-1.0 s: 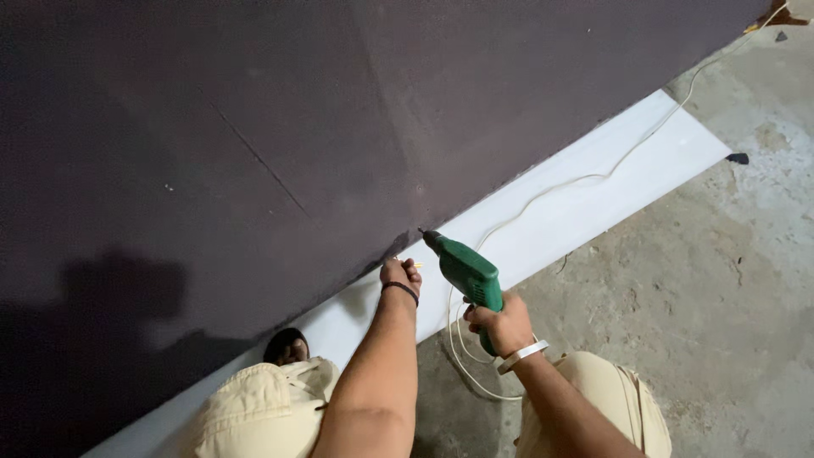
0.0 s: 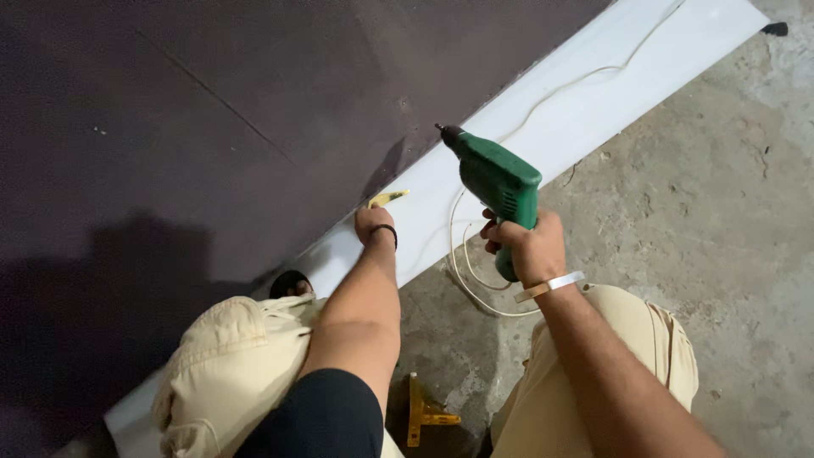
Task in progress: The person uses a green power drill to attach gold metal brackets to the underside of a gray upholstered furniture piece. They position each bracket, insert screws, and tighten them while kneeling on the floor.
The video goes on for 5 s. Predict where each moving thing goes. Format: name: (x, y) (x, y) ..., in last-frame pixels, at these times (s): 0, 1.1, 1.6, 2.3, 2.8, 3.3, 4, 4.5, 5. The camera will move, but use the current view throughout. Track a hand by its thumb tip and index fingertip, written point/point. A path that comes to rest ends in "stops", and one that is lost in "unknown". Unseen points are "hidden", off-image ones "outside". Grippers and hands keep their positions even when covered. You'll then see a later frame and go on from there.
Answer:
green power drill: (499, 182) (479, 111) (498, 106) outside outside outside hidden outside outside
white power cord: (455, 223) (455, 223) (455, 223) (451, 388) (483, 345) (612, 273) outside outside outside
left hand: (374, 205)/(372, 211) (419, 275)/(412, 273) (434, 318)/(426, 315) (490, 422)/(502, 423) (476, 305)/(477, 308) (568, 228)/(576, 229) outside outside (801, 70)/(798, 87)
right hand: (498, 230)/(491, 217) (473, 151)/(469, 147) (487, 143)/(479, 138) outside outside outside unknown

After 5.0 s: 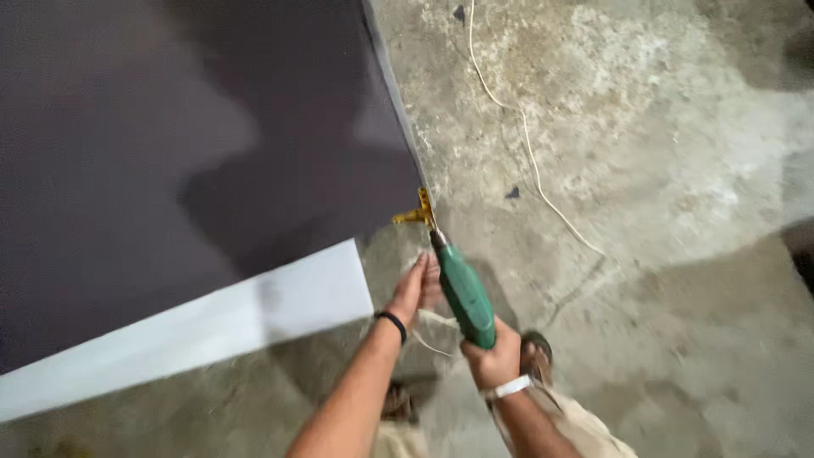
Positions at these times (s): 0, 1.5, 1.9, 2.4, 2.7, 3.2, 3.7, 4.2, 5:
green power drill: (466, 293) (446, 252) (446, 253) (452, 254) (454, 256) (457, 267) (450, 257) (449, 258) (444, 270)
left hand: (425, 259)/(441, 268) (439, 226)/(441, 226) (439, 226)/(443, 229) (438, 224)/(443, 226) (421, 207)/(431, 208) (420, 187)/(426, 190) (423, 193)/(431, 194) (423, 195)/(428, 195) (421, 196)/(426, 200)
right hand: (467, 343)/(470, 325) (436, 278)/(437, 268) (436, 278)/(437, 270) (440, 280)/(439, 269) (445, 284)/(443, 269) (450, 298)/(446, 283) (442, 285)/(439, 270) (438, 287)/(435, 272) (433, 299)/(433, 284)

